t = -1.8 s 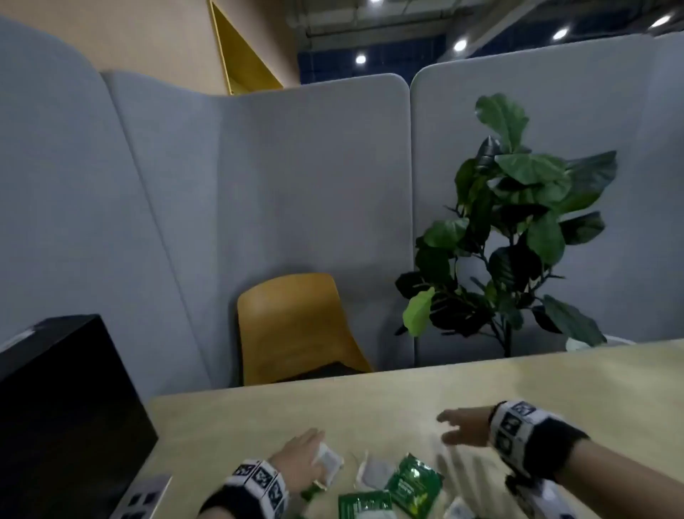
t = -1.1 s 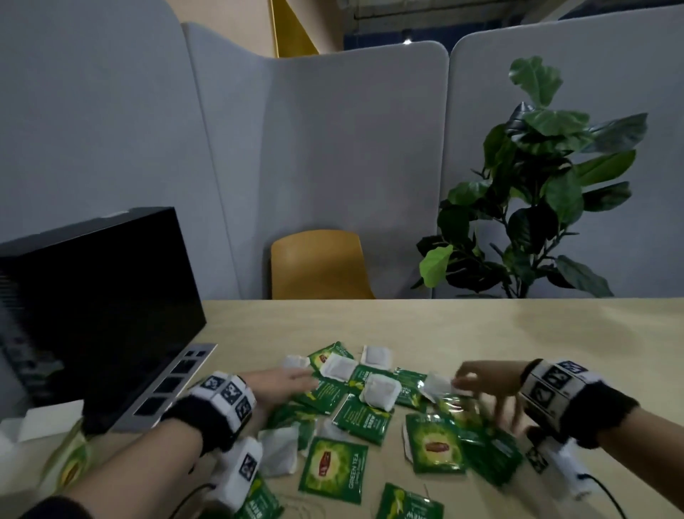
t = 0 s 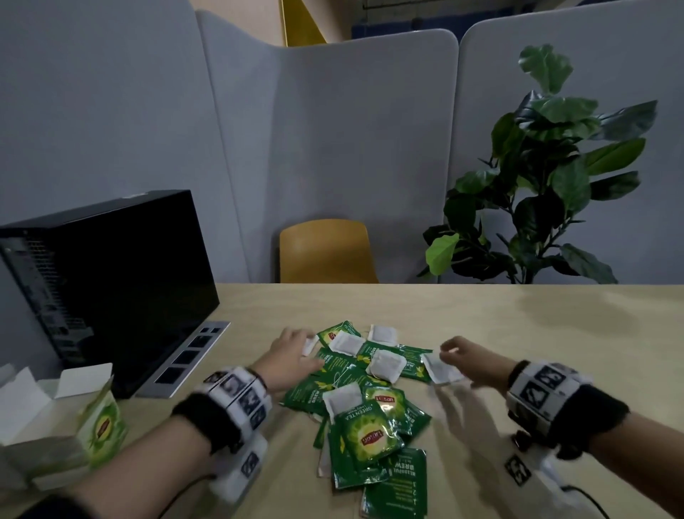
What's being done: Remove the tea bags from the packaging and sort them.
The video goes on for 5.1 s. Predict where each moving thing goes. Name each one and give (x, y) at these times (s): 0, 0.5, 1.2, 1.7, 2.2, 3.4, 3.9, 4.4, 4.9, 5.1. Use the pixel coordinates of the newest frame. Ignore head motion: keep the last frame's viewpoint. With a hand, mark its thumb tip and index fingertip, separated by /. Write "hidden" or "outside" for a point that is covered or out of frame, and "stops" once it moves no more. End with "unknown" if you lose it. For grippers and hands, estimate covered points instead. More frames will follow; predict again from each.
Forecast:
white tea bag: (384, 335) (384, 335) (382, 323) (381, 313) (381, 313) (356, 281) (352, 335) (360, 358) (395, 312) (404, 319)
white tea bag: (345, 344) (345, 344) (351, 348) (340, 327) hidden hidden hidden hidden hidden hidden
white tea bag: (386, 366) (386, 366) (386, 366) (386, 366) (386, 366) (355, 322) (340, 364) (340, 368) hidden hidden
white tea bag: (440, 368) (415, 383) stops
green tea packet: (338, 333) (338, 333) (354, 333) (340, 338) (340, 338) (327, 291) (295, 293) (250, 337) (245, 346) (241, 338)
left hand: (327, 358)/(316, 330) (325, 337)/(324, 329) (352, 353)/(351, 328) (345, 315)/(340, 318) (348, 327)/(347, 311) (343, 294)/(349, 293) (294, 294)/(292, 287) (250, 344)/(259, 323) (241, 351)/(246, 333) (270, 340)/(275, 319)
right hand: (438, 352)/(440, 349) (390, 320)/(393, 313) (361, 335)/(370, 332) (376, 304)/(381, 301) (373, 308)/(372, 300) (348, 282)/(346, 274) (345, 343)/(345, 333) (344, 364)/(339, 352) (389, 311)/(395, 310) (407, 294)/(406, 295)

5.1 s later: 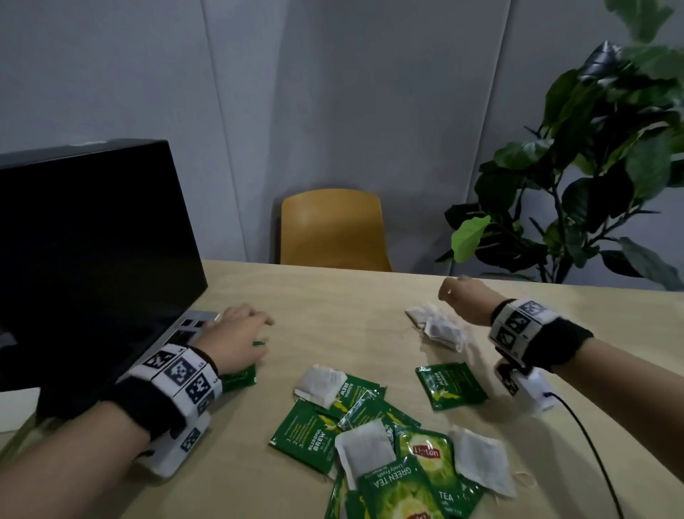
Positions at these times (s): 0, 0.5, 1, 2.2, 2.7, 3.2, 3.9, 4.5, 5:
white tea bag: (321, 385) (319, 380) (312, 459) (293, 367) (282, 359) (341, 290) (423, 344) stops
white tea bag: (482, 460) (482, 460) (519, 498) hidden hidden hidden hidden hidden hidden
white tea bag: (364, 449) (364, 449) (364, 449) (364, 449) (364, 449) (364, 449) (364, 449) (360, 436) (320, 425)
green tea packet: (450, 385) (460, 387) (499, 461) (320, 338) (307, 318) (287, 296) (279, 366) stops
green tea packet: (307, 434) (307, 434) (278, 457) hidden (325, 355) (282, 339) (262, 353) (242, 367) (242, 367)
green tea packet: (426, 456) (426, 456) (426, 456) (426, 456) (426, 456) (426, 456) (426, 456) (441, 426) outside
green tea packet: (401, 492) (401, 492) (401, 492) (401, 492) (401, 492) (401, 492) (401, 492) (401, 492) outside
left hand: (269, 346)/(276, 318) (325, 379)/(329, 356) (321, 463)/(319, 430) (309, 320)/(326, 323) (280, 313)/(291, 315) (263, 308)/(274, 306) (272, 351)/(297, 330) (382, 450)/(380, 423) (333, 441)/(337, 420)
right hand: (444, 296)/(440, 295) (437, 389)/(434, 371) (478, 474)/(455, 448) (303, 314)/(322, 328) (320, 287)/(309, 306) (325, 281)/(331, 271) (419, 328)/(411, 330) (432, 424)/(423, 411) outside/(422, 508)

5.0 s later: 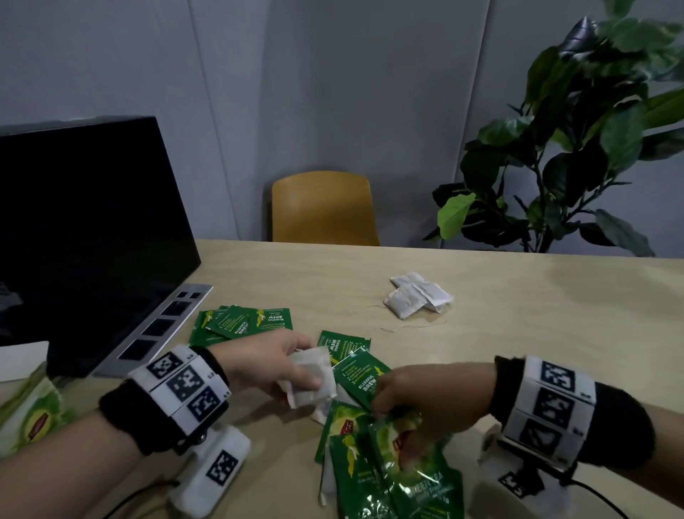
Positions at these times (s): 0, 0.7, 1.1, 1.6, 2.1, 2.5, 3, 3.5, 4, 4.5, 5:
white tea bag: (310, 377) (339, 332) (313, 304) (236, 262) (180, 256) (283, 246) (447, 305) (452, 311) (452, 311) (452, 311) hidden
white tea bag: hidden hidden hidden hidden hidden hidden (350, 395) (345, 406) (341, 419) (336, 433) (335, 419)
white tea bag: hidden hidden hidden hidden hidden hidden (426, 500) (426, 500) (426, 500) (400, 492) (363, 346)
green tea packet: (406, 444) (431, 501) (461, 360) (309, 293) (265, 293) (250, 353) stops
green tea packet: (419, 482) (417, 413) (415, 371) (283, 285) (247, 298) (275, 319) (275, 319) (275, 319) (275, 319) hidden hidden
green tea packet: (342, 347) (342, 348) (327, 337) (260, 301) hidden hidden hidden hidden hidden hidden hidden
green tea packet: hidden (305, 407) (305, 407) (305, 407) (305, 407) (305, 407) (312, 408) (308, 374) (347, 487) (328, 384) (267, 292)
green tea packet: hidden hidden hidden (426, 417) (426, 417) (426, 417) (426, 417) (438, 416) (456, 440) (446, 493) (363, 286)
left hand: (320, 385)/(325, 369) (339, 360)/(342, 317) (326, 330)/(321, 315) (262, 280)/(265, 275) (190, 245)/(203, 251) (292, 234)/(313, 243) (320, 421)/(348, 350) (317, 371)/(319, 364) (361, 484)/(378, 411) (329, 386)/(340, 358) (272, 288)/(279, 259)
right hand: (396, 465)/(399, 434) (438, 515)/(400, 467) (452, 363)/(435, 340) (307, 291)/(308, 278) (260, 288)/(267, 281) (296, 245)/(306, 246) (428, 294)/(427, 287) (426, 419)/(409, 369) (452, 454)/(436, 423) (439, 495)/(425, 474) (369, 286)/(354, 277)

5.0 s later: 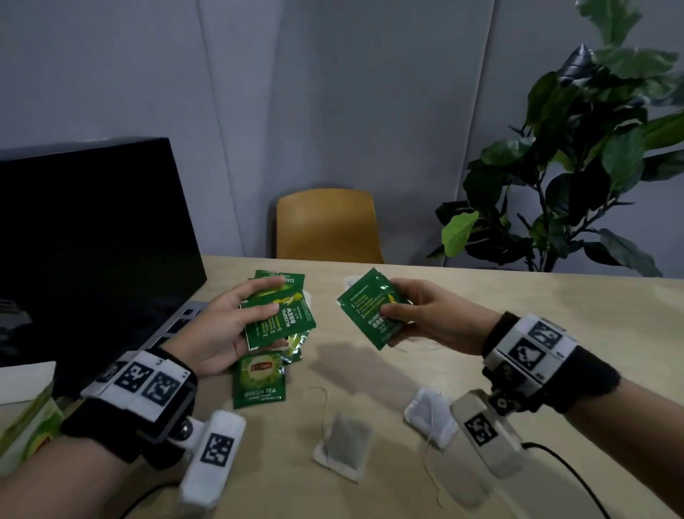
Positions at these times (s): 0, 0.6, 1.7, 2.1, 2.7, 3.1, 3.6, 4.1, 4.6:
white tea bag: (431, 416) (431, 416) (431, 416) (431, 416) (431, 416) (431, 416) (431, 403) (414, 370) (439, 310)
white tea bag: (344, 446) (344, 446) (344, 446) (344, 446) (344, 446) (344, 446) (344, 446) (376, 361) hidden
white tea bag: (372, 369) (337, 233) hidden hidden (431, 321) (431, 321) (431, 321) (431, 321) hidden
green tea packet: (278, 314) (267, 293) (297, 305) (290, 301) (290, 379) stops
green tea packet: (373, 307) (321, 258) (323, 282) (344, 261) (419, 277) (305, 296) (274, 318) (274, 318) hidden
left hand: (281, 309)/(288, 279) (264, 300)/(269, 261) (288, 320)/(297, 268) (283, 313)/(291, 265) (275, 343)/(263, 280) (305, 308)/(304, 290) (334, 395)/(345, 344) (380, 349)/(380, 349) (290, 302)/(305, 288)
right hand: (378, 307)/(362, 297) (331, 261)/(331, 244) (331, 291)/(317, 265) (346, 271)/(346, 254) (418, 284)/(421, 268) (350, 310)/(346, 313) (424, 414)/(425, 392) (393, 381)/(402, 366) (436, 306)/(436, 293)

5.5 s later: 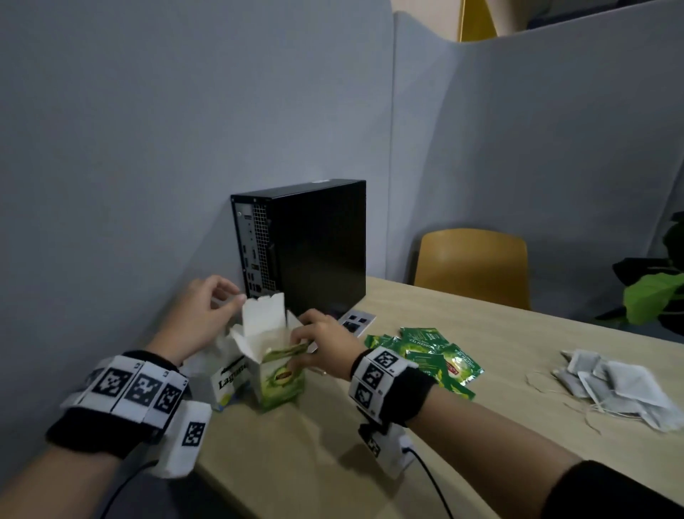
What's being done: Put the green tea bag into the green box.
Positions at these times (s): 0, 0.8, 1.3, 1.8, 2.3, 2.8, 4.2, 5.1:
green Lipton tea box: (276, 369) (410, 330) outside outside stops
white and blue Lagundi box: (224, 377) (290, 371) (439, 322) (428, 305) (376, 282) (438, 336) (465, 315) (465, 315)
green tea packet: hidden hidden hidden hidden hidden (466, 446) (489, 489) (491, 489)
left hand: (244, 294)/(239, 294) (276, 360)/(291, 365) (425, 313)/(445, 313) (414, 296)/(432, 296) (362, 275)/(377, 273) (422, 331)/(447, 332) (519, 477)/(519, 434) (528, 475)/(509, 450)
right hand: (291, 366)/(292, 355) (417, 322)/(425, 320) outside outside (380, 368)/(375, 338) (496, 462)/(444, 409) (617, 405)/(634, 399) (612, 391)/(625, 388)

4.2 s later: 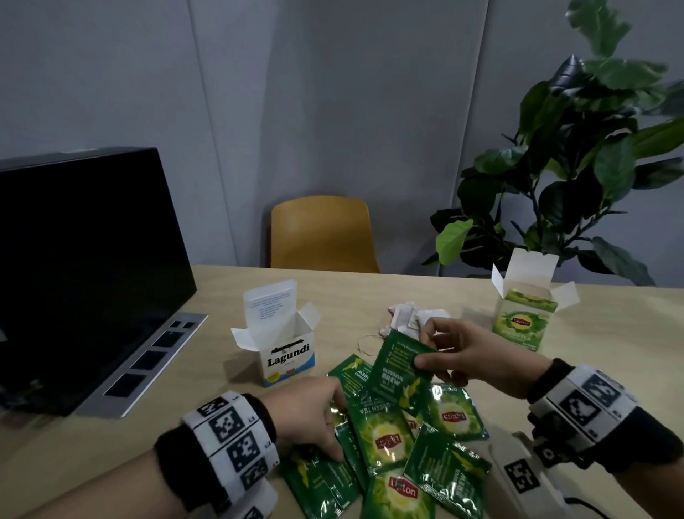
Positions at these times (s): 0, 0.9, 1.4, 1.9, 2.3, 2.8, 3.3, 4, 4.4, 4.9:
green tea packet: (401, 367) (399, 362) (377, 312) (344, 325) (373, 298) (386, 300) (332, 328) (327, 338) (303, 313) (291, 278)
green tea packet: (321, 482) (322, 480) (319, 344) (306, 330) (318, 319) (329, 345) (316, 336) (298, 329) (282, 300) (277, 268)
left hand: (346, 457)/(348, 409) (353, 452)/(340, 428) (318, 326)/(334, 335) (311, 296)/(351, 310) (348, 341)/(326, 304) (351, 377)/(328, 310) (351, 360)/(321, 268) (316, 338)/(321, 266) (309, 334)/(295, 288) (277, 298)/(254, 260)
right hand: (415, 362)/(427, 352) (411, 350)/(420, 344) (404, 321)/(418, 320) (375, 345)/(376, 344) (408, 308)/(406, 304) (404, 296)/(401, 296) (325, 353)/(314, 327) (341, 316)/(329, 287) (321, 308)/(323, 305) (287, 278)/(293, 266)

